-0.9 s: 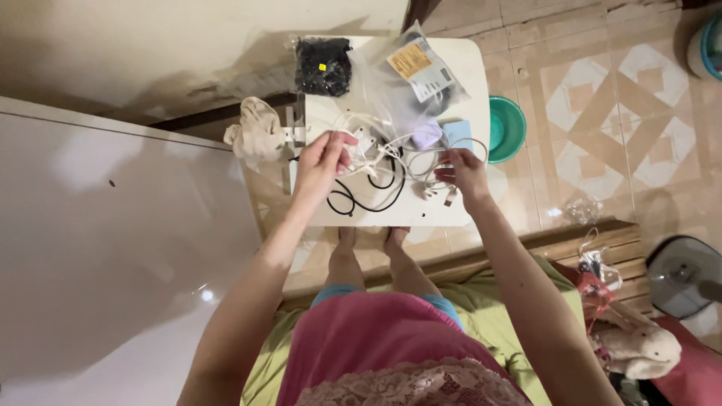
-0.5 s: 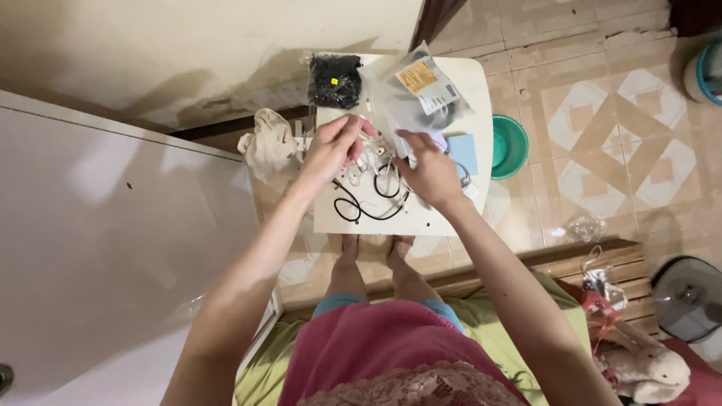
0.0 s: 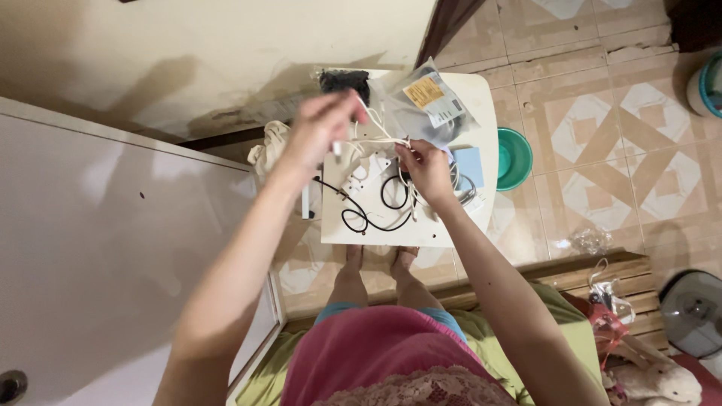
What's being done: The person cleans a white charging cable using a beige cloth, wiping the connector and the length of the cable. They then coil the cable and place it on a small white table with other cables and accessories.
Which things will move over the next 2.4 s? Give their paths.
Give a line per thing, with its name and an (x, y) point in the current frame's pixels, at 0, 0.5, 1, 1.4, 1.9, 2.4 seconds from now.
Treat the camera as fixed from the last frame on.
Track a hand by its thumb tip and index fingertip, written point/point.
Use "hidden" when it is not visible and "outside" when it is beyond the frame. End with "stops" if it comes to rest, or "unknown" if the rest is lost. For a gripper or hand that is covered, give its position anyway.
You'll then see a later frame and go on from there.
white charging cable: (384, 134) (327, 80) (349, 92) (375, 90) (370, 124) (383, 149)
left hand: (352, 93)/(361, 121) (222, 19)/(251, 50) (303, 50)/(337, 75) (316, 85)/(339, 88) (383, 126)/(396, 123) (289, 145)/(277, 147)
right hand: (399, 150)/(400, 148) (421, 163)/(426, 159) (389, 133)/(389, 108) (439, 140)/(436, 129) (383, 145)/(380, 142) (393, 169)/(389, 165)

